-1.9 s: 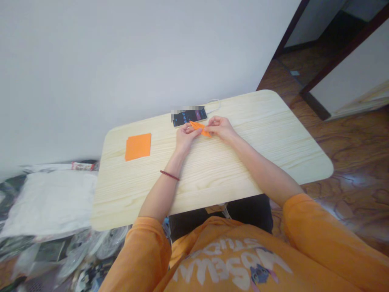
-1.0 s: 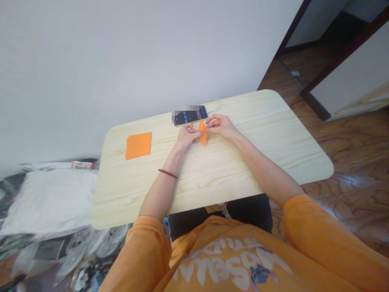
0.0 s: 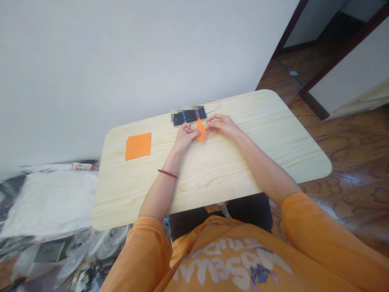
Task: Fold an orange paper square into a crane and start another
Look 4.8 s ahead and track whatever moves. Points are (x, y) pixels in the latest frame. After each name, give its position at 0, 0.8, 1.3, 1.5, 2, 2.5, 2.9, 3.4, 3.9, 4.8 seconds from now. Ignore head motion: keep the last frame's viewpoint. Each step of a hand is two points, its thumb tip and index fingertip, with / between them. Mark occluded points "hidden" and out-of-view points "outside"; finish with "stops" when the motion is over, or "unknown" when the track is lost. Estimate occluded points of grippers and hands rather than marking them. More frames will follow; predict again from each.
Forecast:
left hand: (203, 133)/(189, 128) (199, 126)/(183, 129) (200, 126)/(191, 124) (201, 128)/(198, 125) stops
right hand: (204, 125)/(208, 123) (201, 130)/(205, 130) (204, 125)/(206, 125) (203, 124)/(203, 122) (201, 125)/(199, 124) (201, 124)/(201, 125) (202, 124)/(202, 126) (204, 124)/(202, 126) (201, 126)/(199, 128) (202, 126)/(200, 129)

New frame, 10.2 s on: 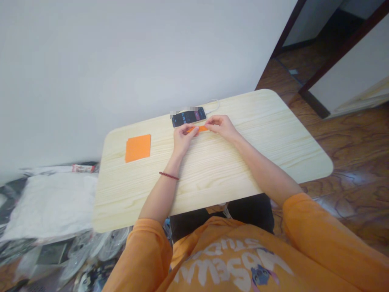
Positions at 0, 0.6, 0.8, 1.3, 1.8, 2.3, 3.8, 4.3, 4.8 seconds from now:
right hand: (204, 127)/(206, 126) (207, 123)/(210, 123) (207, 119)/(210, 120) (203, 126)/(202, 126) (204, 126)/(203, 126) (203, 128)/(203, 128) (200, 130)/(200, 131) stops

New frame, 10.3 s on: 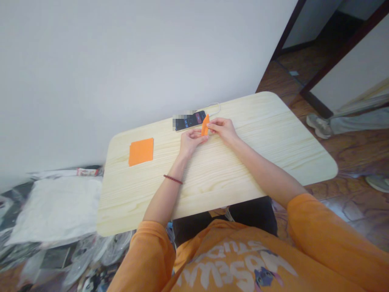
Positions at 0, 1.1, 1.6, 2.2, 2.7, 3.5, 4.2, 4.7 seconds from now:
folded orange paper: (205, 126) (205, 126) (206, 128) (202, 127) (200, 125) (203, 127) (202, 130) (203, 133)
left hand: (210, 136)/(204, 132) (206, 131)/(204, 132) (207, 133)/(204, 133) (202, 131)/(202, 131) (199, 129)/(200, 128) (205, 131)/(202, 130) stops
right hand: (205, 125)/(209, 124) (203, 129)/(207, 124) (204, 131)/(206, 128) (205, 130)/(199, 131) (204, 130)/(197, 130) (203, 131)/(209, 126) (202, 129)/(200, 127) (204, 131)/(199, 131)

